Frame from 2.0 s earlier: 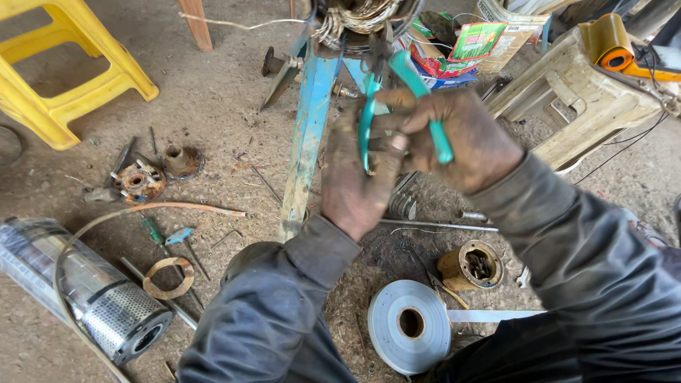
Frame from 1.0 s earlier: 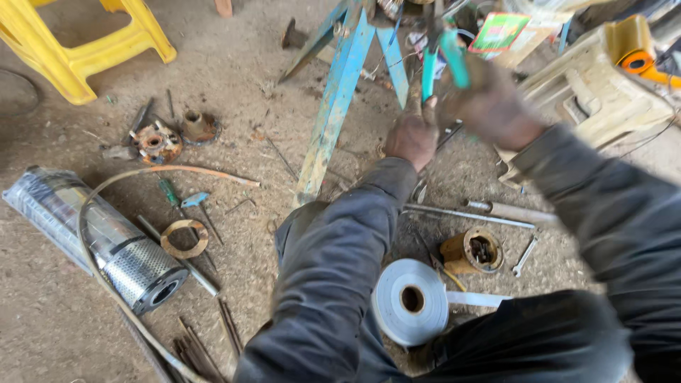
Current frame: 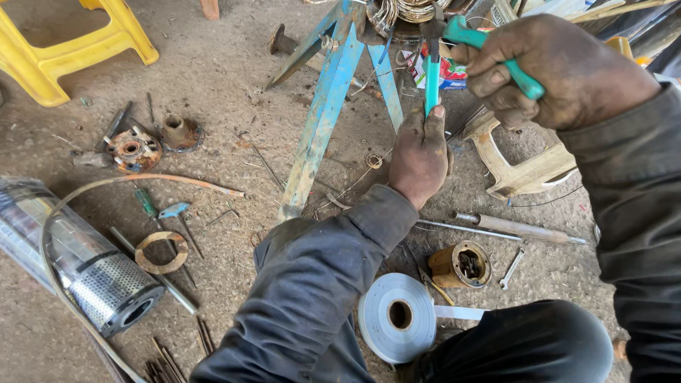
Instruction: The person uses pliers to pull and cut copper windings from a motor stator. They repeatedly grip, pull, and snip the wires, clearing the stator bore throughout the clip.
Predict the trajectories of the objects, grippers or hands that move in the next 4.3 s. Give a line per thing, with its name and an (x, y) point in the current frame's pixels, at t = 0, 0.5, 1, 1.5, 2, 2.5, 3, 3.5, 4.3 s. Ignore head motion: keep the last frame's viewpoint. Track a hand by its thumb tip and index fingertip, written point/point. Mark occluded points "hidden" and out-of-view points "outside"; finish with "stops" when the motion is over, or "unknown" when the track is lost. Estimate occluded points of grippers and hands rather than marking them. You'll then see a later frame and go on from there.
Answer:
teal-handled cutting pliers: (452, 49) (420, 73) (427, 88) (436, 86) (419, 83) (430, 87) (419, 86) (417, 82) (410, 86)
left hand: (440, 113)/(446, 125) (423, 92)/(398, 66) (408, 120)/(402, 113) (420, 117)/(426, 118) (382, 103)/(385, 88) (405, 47)/outside (399, 50)/(406, 5) (407, 59)/(384, 17) (406, 68)/(381, 31)
right hand: (476, 62)/(476, 68) (417, 121)/(422, 100) (426, 141)/(428, 128) (435, 131)/(424, 113) (412, 110)/(421, 77) (422, 127)/(418, 123) (408, 110)/(412, 105) (405, 99)/(412, 107) (394, 109)/(387, 106)

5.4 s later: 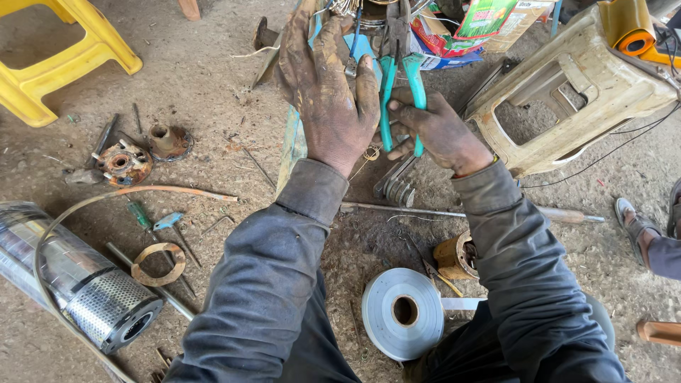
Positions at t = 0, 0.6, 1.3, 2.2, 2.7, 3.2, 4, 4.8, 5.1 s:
teal-handled cutting pliers: (400, 72) (398, 77) (406, 76) (403, 77) (401, 75) (415, 74) (421, 73) (428, 69) (412, 72)
left hand: (366, 62)/(329, 18) (369, 61)/(332, 13) (367, 63)/(327, 17) (368, 66)/(331, 20) (372, 61)/(335, 14) (373, 63)/(338, 15) (372, 66)/(345, 16) (374, 69)/(340, 22) (361, 73)/(334, 24)
right hand: (395, 105)/(381, 102) (391, 102)/(374, 108) (404, 101)/(389, 109) (400, 92)/(383, 114) (390, 101)/(381, 109) (419, 127)/(399, 114) (427, 129)/(404, 109) (423, 111)/(426, 95) (394, 96)/(399, 121)

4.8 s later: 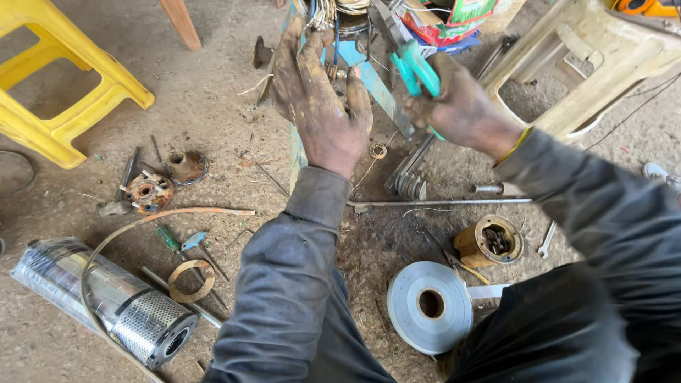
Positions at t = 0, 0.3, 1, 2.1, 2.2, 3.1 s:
teal-handled cutting pliers: (411, 64) (397, 69) (418, 214) (405, 275) (404, 277) (393, 288)
left hand: (356, 72)/(316, 34) (345, 79)/(310, 37) (329, 32)/outside (304, 17)/outside (307, 29)/outside (242, 1)/outside
right hand: (411, 105)/(413, 89) (383, 94)/(391, 118) (413, 238)/(430, 243) (424, 294)/(416, 272) (420, 295)/(414, 274) (413, 306)/(413, 286)

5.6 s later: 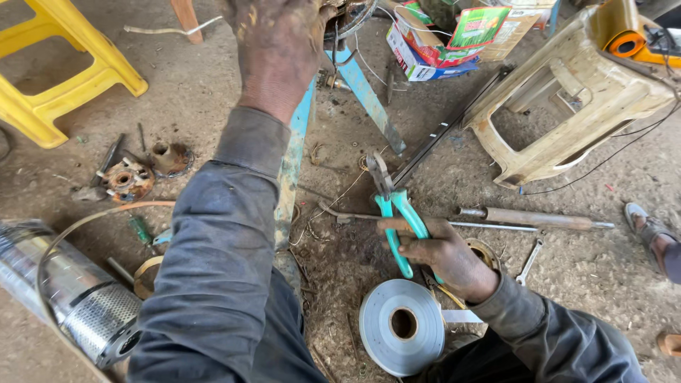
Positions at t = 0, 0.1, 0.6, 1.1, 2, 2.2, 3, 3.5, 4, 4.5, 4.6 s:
teal-handled cutting pliers: (395, 210) (393, 187) (368, 70) (363, 58) (399, 183) (407, 190) (409, 213) (399, 223) (381, 234) (382, 240) (381, 240)
left hand: (319, 17)/outside (326, 12)/outside (318, 16)/outside (320, 14)/outside (320, 2)/outside (327, 8)/(308, 4) (340, 27)/outside (355, 17)/outside (333, 24)/outside (336, 8)/outside (335, 15)/outside
right hand: (404, 248)/(391, 243) (401, 231)/(389, 231) (364, 115)/(349, 97) (357, 101)/(365, 85) (380, 202)/(382, 209) (391, 211)/(391, 218) (394, 235)/(398, 240) (384, 243)/(389, 245) (372, 257)/(382, 257) (375, 266)/(385, 265) (375, 265)/(384, 266)

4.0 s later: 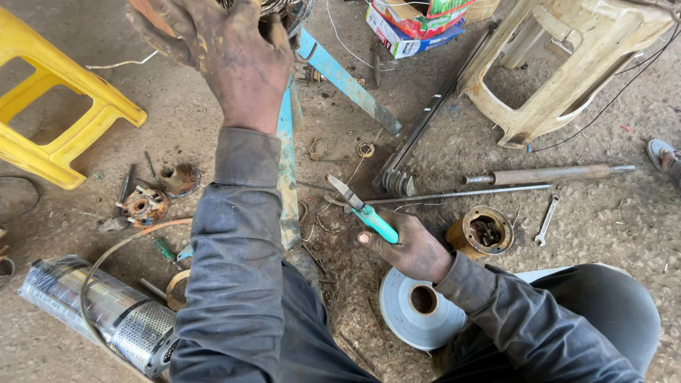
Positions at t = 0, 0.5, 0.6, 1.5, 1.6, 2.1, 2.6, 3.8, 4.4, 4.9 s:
teal-handled cutting pliers: (368, 216) (372, 222) (371, 222) (372, 224) (371, 225) (370, 228) (366, 231) (355, 236) (352, 126) (315, 75)
left hand: (279, 21)/(250, 3) (279, 5)/outside (278, 12)/outside (337, 34)/(287, 20) (328, 27)/(280, 15) (324, 31)/(268, 5) (349, 6)/outside (325, 24)/outside (269, 32)/outside (266, 27)/outside
right hand: (362, 240)/(375, 239) (368, 248)/(380, 246) (367, 247)/(379, 247) (365, 248)/(374, 240) (365, 249)/(373, 240) (365, 253)/(371, 241) (361, 255)/(371, 247) (352, 256)/(362, 253) (371, 181)/(351, 166) (320, 123)/(303, 106)

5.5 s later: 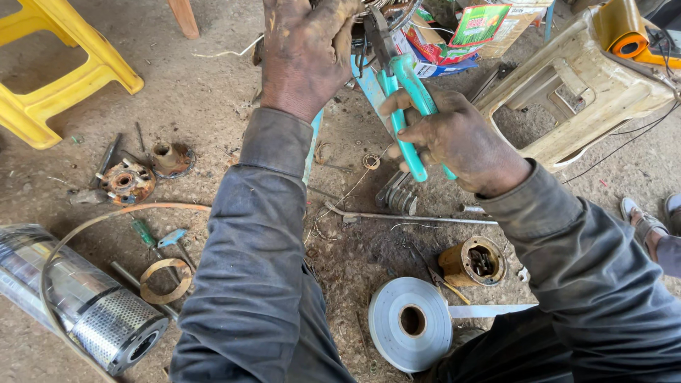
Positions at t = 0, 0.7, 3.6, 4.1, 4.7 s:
teal-handled cutting pliers: (400, 82) (387, 82) (394, 169) (387, 127) (396, 61)
left hand: (346, 28)/(348, 4) (347, 15)/outside unknown
right hand: (402, 153)/(396, 145) (385, 140)/(380, 129) (380, 197)/(383, 186) (391, 183)/(379, 162) (394, 116)/(375, 97)

